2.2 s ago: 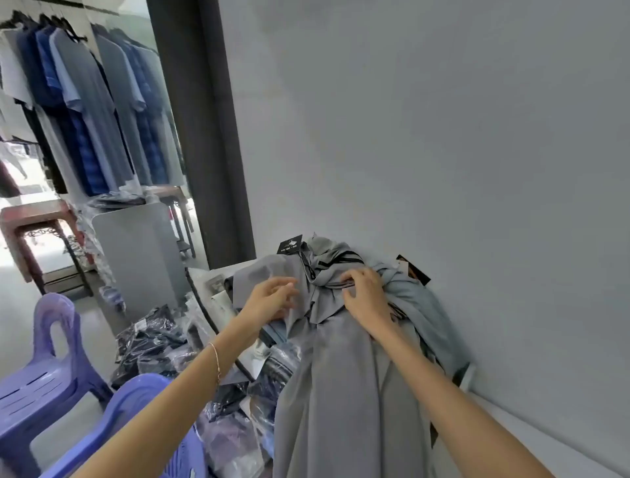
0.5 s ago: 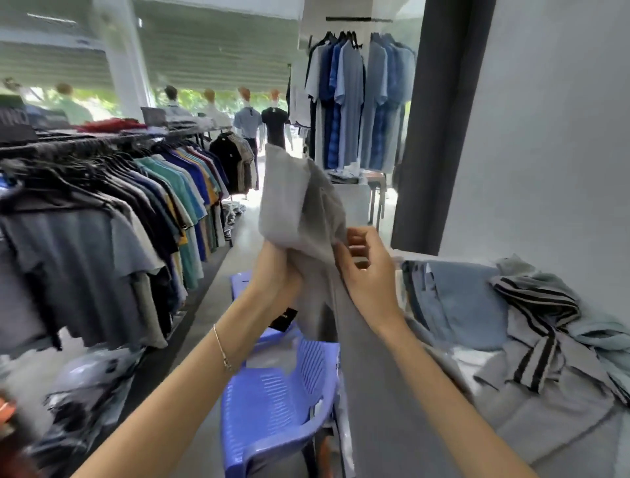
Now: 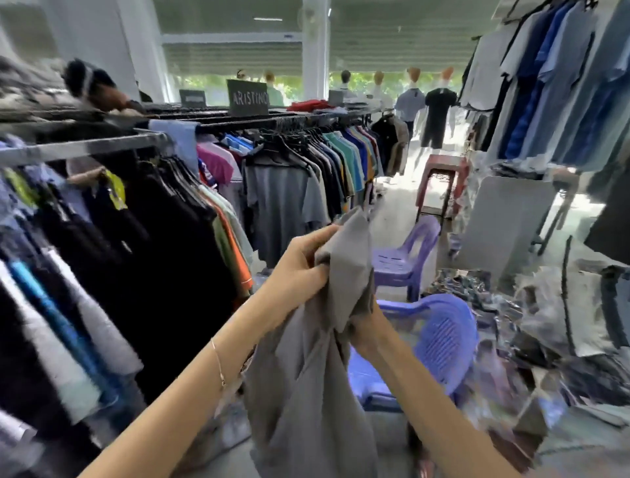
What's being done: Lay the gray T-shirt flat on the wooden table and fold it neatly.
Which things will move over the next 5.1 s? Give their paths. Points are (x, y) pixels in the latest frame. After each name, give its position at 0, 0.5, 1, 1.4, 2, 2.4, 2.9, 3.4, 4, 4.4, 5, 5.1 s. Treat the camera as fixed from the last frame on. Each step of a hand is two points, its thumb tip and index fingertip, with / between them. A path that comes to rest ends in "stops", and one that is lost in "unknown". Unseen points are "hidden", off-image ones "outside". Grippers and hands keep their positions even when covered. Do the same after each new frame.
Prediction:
gray T-shirt: (313, 355) (70, 415) outside outside hidden hidden outside hidden hidden hidden hidden hidden
left hand: (330, 266)/(356, 232) (51, 305)/(32, 266) outside unknown

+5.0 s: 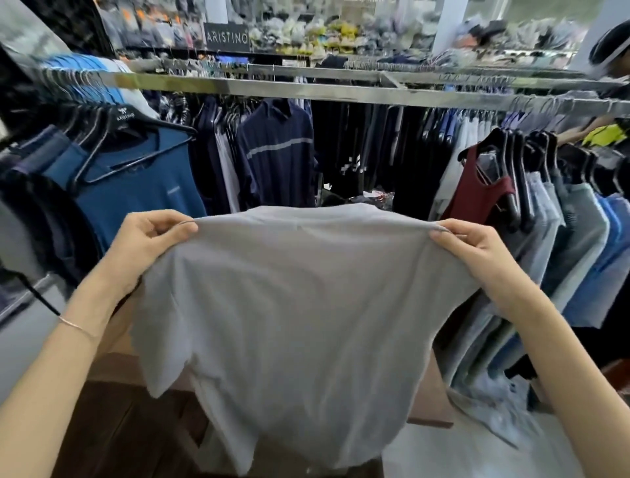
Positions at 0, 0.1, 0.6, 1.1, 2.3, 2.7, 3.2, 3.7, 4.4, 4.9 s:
gray T-shirt: (307, 320) (301, 349) (302, 334) (297, 320) (294, 352) stops
left hand: (202, 229)/(206, 231) (217, 243)/(213, 245) (214, 236)/(217, 237) (237, 230)/(237, 232) (248, 307)/(241, 299) (243, 321)/(234, 308) (249, 311)/(241, 310) (283, 297)/(278, 282) (285, 286)/(275, 268) (282, 277)/(276, 261)
right hand: (429, 227)/(418, 233) (421, 242)/(414, 254) (407, 257)/(402, 262) (368, 251)/(363, 250) (312, 303)/(324, 296) (309, 313)/(323, 302) (308, 310)/(322, 302) (362, 308)/(377, 302) (342, 286)/(353, 278) (346, 285)/(355, 275)

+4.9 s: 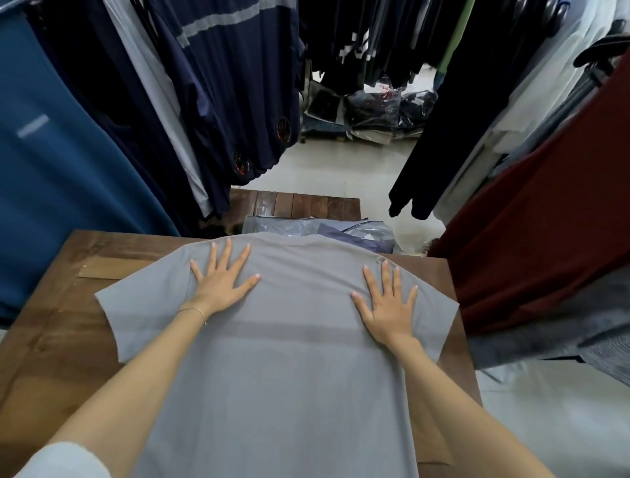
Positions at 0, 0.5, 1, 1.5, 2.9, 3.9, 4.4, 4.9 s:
gray T-shirt: (290, 360) (290, 360) (296, 353) (299, 353) (317, 353) (334, 356) (336, 349) (329, 358)
left hand: (258, 275)/(248, 246) (165, 317)/(152, 293) (115, 331)/(94, 329) (187, 329)/(186, 332) (197, 450)/(184, 471) outside outside outside
right hand: (357, 293)/(368, 266) (354, 291)/(367, 267) (227, 330)/(218, 330) (180, 321)/(204, 303) (272, 264)/(273, 274) (315, 313)/(317, 314) stops

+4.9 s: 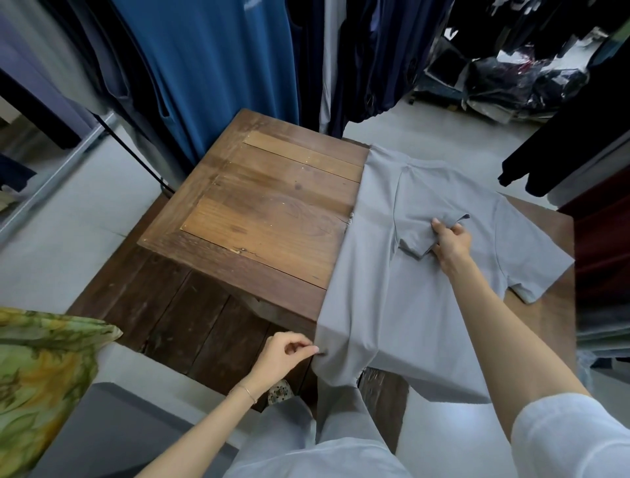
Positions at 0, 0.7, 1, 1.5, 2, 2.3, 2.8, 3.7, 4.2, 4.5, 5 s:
gray T-shirt: (423, 271) (422, 278) (423, 284) (423, 285) (421, 275) (421, 275) (422, 262) (432, 264) (431, 258) (428, 267) (429, 265)
left hand: (318, 349)/(317, 349) (329, 339)/(330, 343) (327, 335)/(321, 342) (317, 338)/(307, 346) (366, 281)/(375, 258) (379, 223)/(384, 203) (378, 163)/(386, 147) (419, 153)/(414, 181) (427, 165)/(416, 183) (417, 180)/(417, 177) (387, 180)/(388, 162)
right hand: (433, 220)/(436, 219) (371, 338)/(377, 347) (377, 341)/(387, 351) (372, 341)/(387, 352) (416, 284)/(416, 296) (460, 255)/(459, 256) (451, 219)/(467, 227) (458, 218)/(476, 222) (437, 202)/(439, 205) (405, 241)/(408, 240) (406, 242)/(408, 241)

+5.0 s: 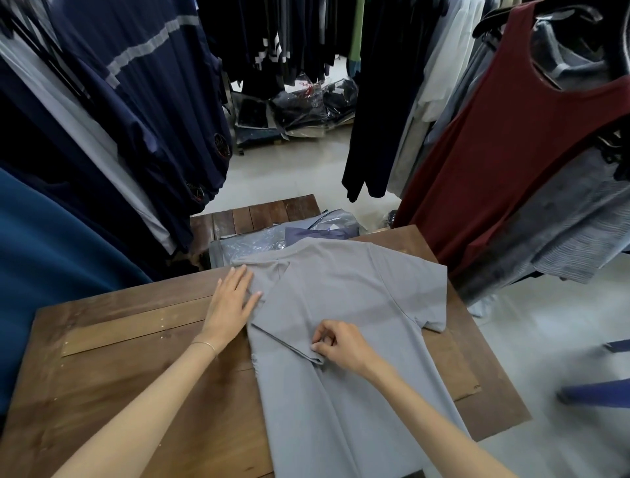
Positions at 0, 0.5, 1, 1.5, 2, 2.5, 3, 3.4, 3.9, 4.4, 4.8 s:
gray T-shirt: (346, 357) (345, 355) (337, 362) (336, 367) (337, 356) (344, 350) (345, 352) (343, 357) (320, 389) (312, 384) (318, 381)
left hand: (259, 292)/(249, 271) (265, 292)/(248, 265) (325, 355)/(324, 329) (316, 364)/(323, 352) (354, 344)/(347, 333) (390, 269)/(400, 266) (396, 262)/(393, 251) (403, 257)/(393, 255) (319, 277)/(312, 274) (294, 313)/(307, 312) (325, 367)/(337, 371)
right hand: (314, 346)/(315, 343) (322, 348)/(326, 343) (367, 437)/(373, 447) outside (428, 470)/(426, 471) (457, 452)/(474, 447) (449, 453)/(462, 461) (436, 457)/(444, 457) outside outside outside

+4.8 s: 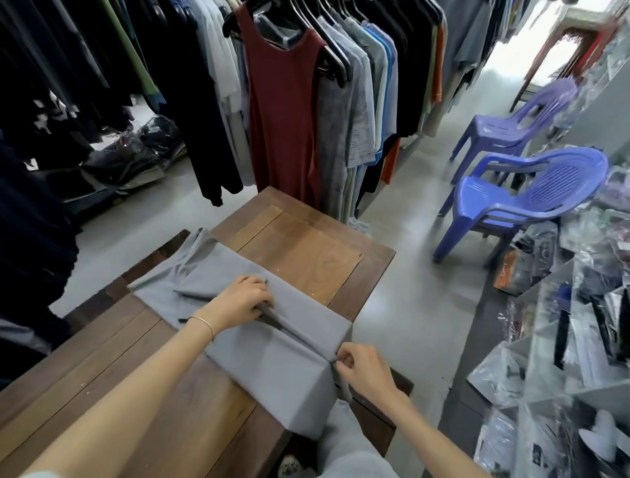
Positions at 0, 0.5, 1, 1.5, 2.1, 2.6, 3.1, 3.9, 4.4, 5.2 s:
gray T-shirt: (258, 323) (256, 326) (254, 325) (249, 324) (245, 313) (241, 313) (243, 310) (238, 308) (231, 307) (241, 315)
left hand: (256, 309)/(267, 306) (245, 329)/(241, 320) (246, 310)/(244, 310) (220, 307)/(220, 308) (200, 296)/(183, 301) (191, 303)/(185, 299) (188, 289)/(182, 295) (176, 273)/(149, 275) (159, 271)/(136, 269) (222, 298)/(200, 293)
right hand: (335, 360)/(337, 364) (325, 376)/(346, 383) (328, 358)/(330, 363) (288, 314)/(286, 317) (229, 231)/(207, 230) (205, 231)/(204, 232) (201, 234)/(207, 229) (206, 235)/(213, 236) (194, 228)/(204, 231) (229, 243)/(223, 240)

